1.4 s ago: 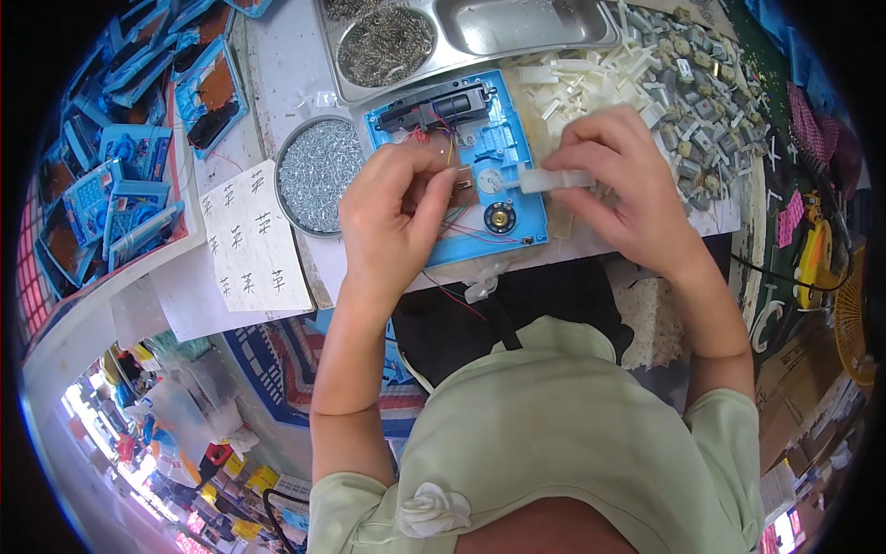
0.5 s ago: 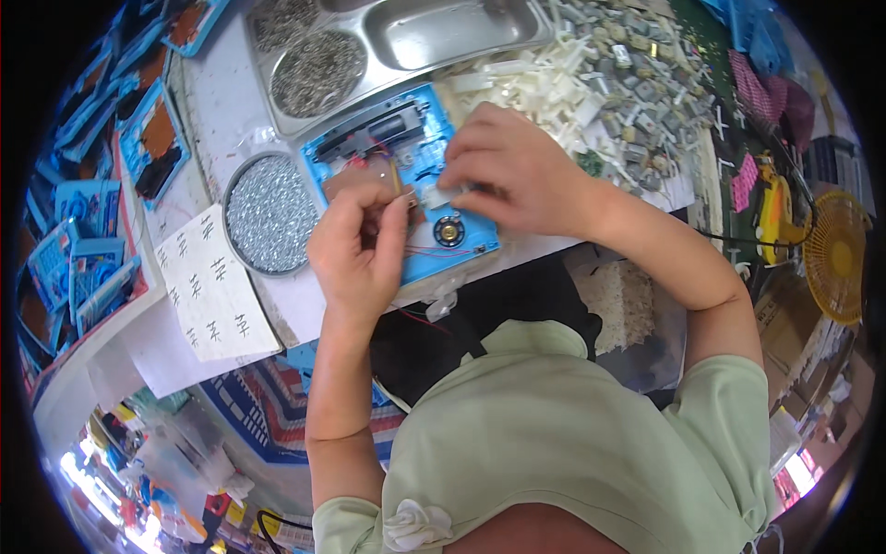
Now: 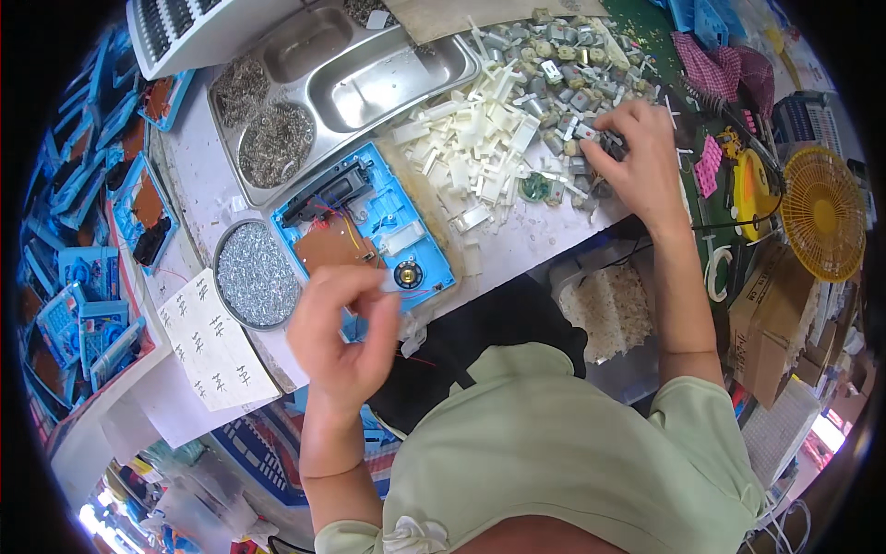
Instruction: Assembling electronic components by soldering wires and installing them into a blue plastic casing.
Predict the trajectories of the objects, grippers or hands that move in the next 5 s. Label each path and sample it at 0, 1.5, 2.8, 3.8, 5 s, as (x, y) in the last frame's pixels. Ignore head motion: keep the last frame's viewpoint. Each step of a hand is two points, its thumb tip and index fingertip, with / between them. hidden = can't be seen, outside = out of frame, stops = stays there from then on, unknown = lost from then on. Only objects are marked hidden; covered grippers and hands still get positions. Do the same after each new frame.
small silver motor: (611, 143) (625, 168) (531, 188) (456, 296) (415, 201)
left hand: (381, 291)/(375, 273) outside (454, 296)/(448, 279) (439, 308)/(425, 301) (374, 275)/(370, 267)
right hand: (594, 145)/(606, 126) (615, 191)/(632, 142) (536, 217)/(510, 177) (471, 303)/(450, 294) (434, 216)/(422, 188)

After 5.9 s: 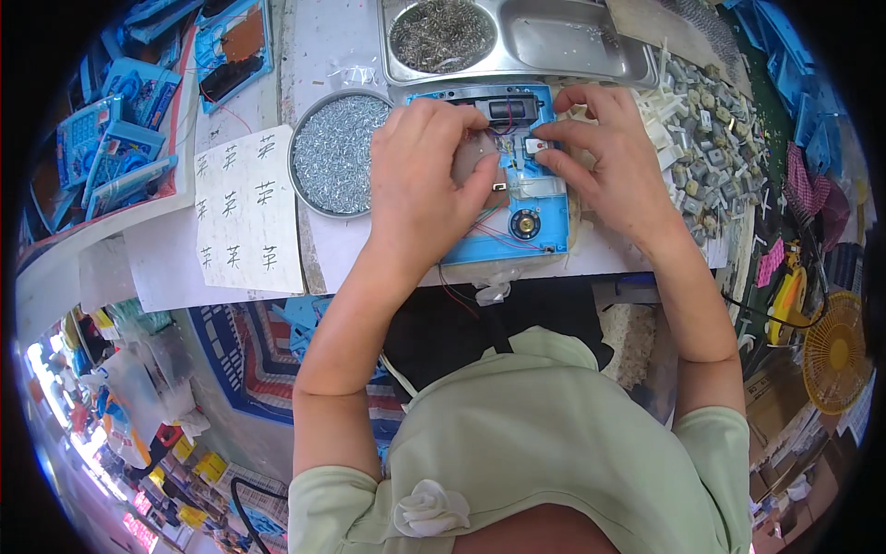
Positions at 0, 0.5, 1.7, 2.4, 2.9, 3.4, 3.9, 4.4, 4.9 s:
black soldering iron: (803, 233) (803, 233) (803, 233) (808, 256) (731, 275) (661, 239) (666, 224) (665, 214) (666, 214)
left hand: (489, 160)/(483, 138) (453, 143)/(433, 141) (505, 148)/(505, 132) (512, 150)/(509, 139) (521, 159)/(517, 147) (521, 160)/(523, 150) (522, 150)/(519, 141) stops
right hand: (552, 157)/(548, 135) (524, 146)/(512, 127) (528, 139)/(530, 127) (806, 247)/(805, 244) (736, 280)/(739, 264) (620, 242)/(640, 225) (620, 230)/(641, 210) (612, 224)/(635, 204) (612, 222)/(637, 204)

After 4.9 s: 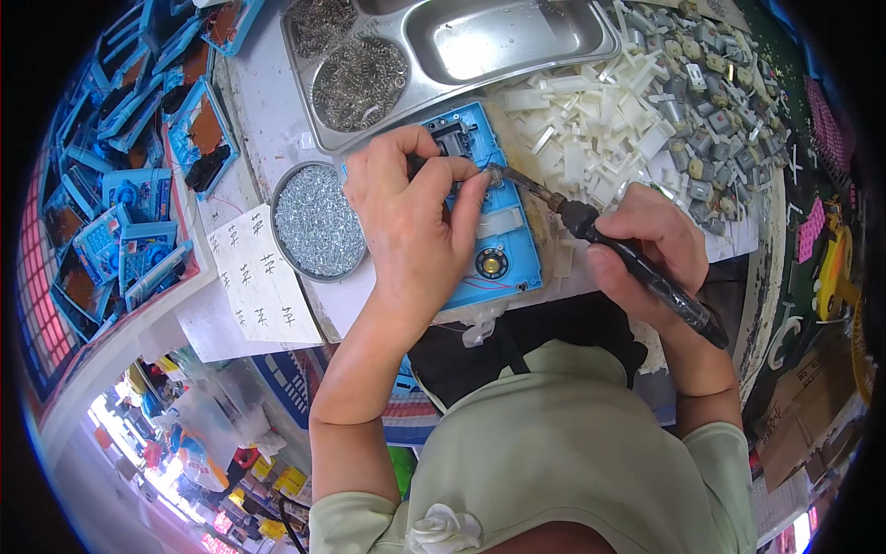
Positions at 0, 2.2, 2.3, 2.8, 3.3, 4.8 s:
black soldering iron: (623, 251) (640, 252) (642, 253) (640, 262) (630, 276) (636, 270)
left hand: (472, 183)/(463, 174) (476, 183)/(466, 173) (475, 184)/(467, 172) (476, 199)/(472, 188) stops
right hand: (585, 246)/(608, 222) (593, 245)/(615, 220) (593, 246)/(615, 221) (602, 248)/(623, 221) (597, 262)/(617, 237) (609, 258)/(629, 231)

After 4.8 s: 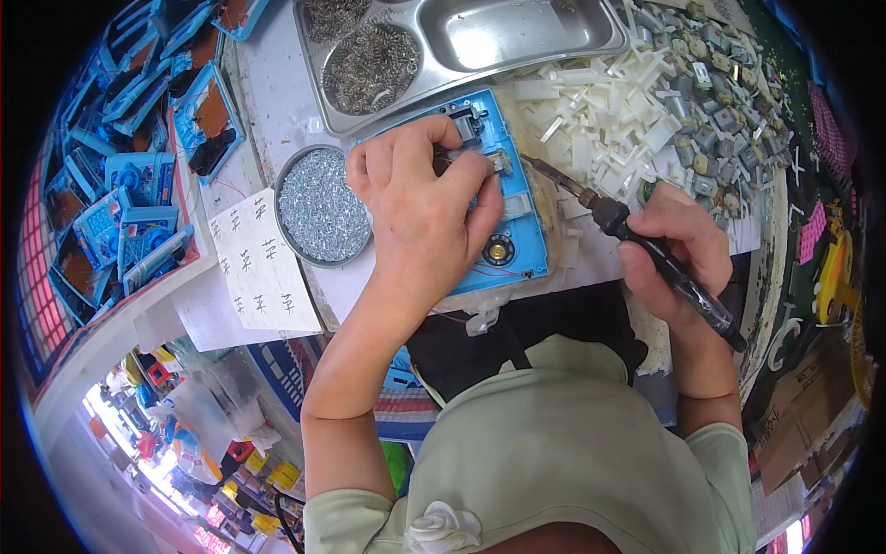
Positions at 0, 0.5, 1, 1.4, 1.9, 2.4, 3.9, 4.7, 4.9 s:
black soldering iron: (648, 248) (654, 246) (656, 238) (646, 237) (609, 168) (472, 120) (564, 233) (574, 230) (570, 227)
thin red wire: hidden hidden (403, 186) (404, 180) (406, 173) (414, 171) (430, 162) stops
left hand: (485, 184)/(479, 173) (484, 186)/(479, 175) (408, 195)/(381, 157) (425, 192)/(426, 179) (428, 169)/(418, 160) (438, 170)/(441, 161) (432, 168)/(427, 172) stops
right hand: (616, 246)/(636, 219) (622, 246)/(643, 220) (632, 238)/(652, 215) (618, 236)/(639, 211) (567, 195)/(581, 139) (441, 151)/(411, 87) (536, 232)/(536, 197) (545, 227)/(539, 200) (542, 223)/(532, 196)

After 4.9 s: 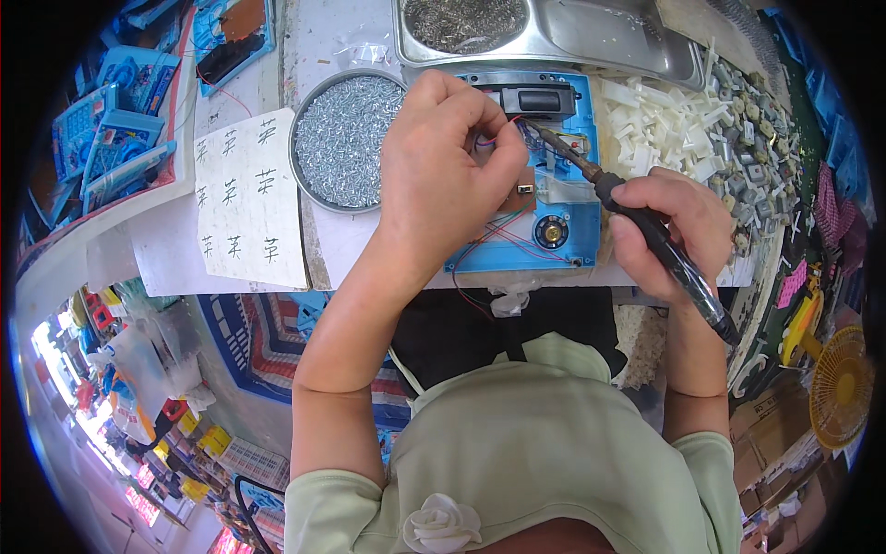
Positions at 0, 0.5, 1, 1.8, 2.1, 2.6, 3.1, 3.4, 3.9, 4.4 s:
black soldering iron: (645, 226) (642, 219) (645, 222) (708, 247) (694, 198) (674, 198) (680, 288) (674, 286) (675, 285) (689, 288)
left hand: (502, 129)/(495, 131) (503, 130)/(497, 128) (506, 131)/(496, 133) (554, 192)/(557, 173) (544, 171)/(541, 158) (548, 192)/(555, 180) (531, 210)/(546, 203) stops
right hand: (614, 216)/(620, 187) (609, 210)/(617, 182) (614, 216)/(625, 184) (682, 240)/(703, 210) (644, 205)/(667, 163) (637, 206)/(655, 156) (659, 291)/(660, 263) (648, 288)/(649, 259) (651, 285)/(653, 258) (668, 291)/(673, 258)

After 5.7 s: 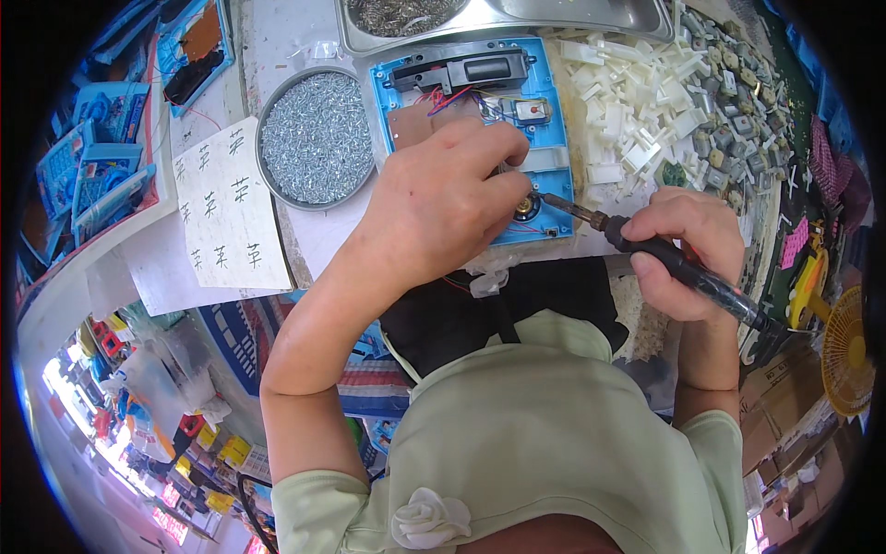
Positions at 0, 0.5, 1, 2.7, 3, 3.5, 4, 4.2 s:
black soldering iron: (662, 252) (687, 262) (713, 258) (839, 230) stops
left hand: (495, 200)/(517, 187) (494, 197)/(514, 189) (497, 218)/(530, 207) (472, 201)/(497, 170) (473, 136)/(500, 102) (495, 141)/(520, 115) (491, 149)/(520, 115) (492, 139)/(503, 116)
right hand: (635, 255)/(634, 226) (665, 262)/(667, 223) (702, 260)/(702, 225) (630, 158)/(634, 138) (533, 112)/(567, 106) (554, 116)/(561, 110) (544, 110)/(564, 119) (574, 100)/(581, 85)

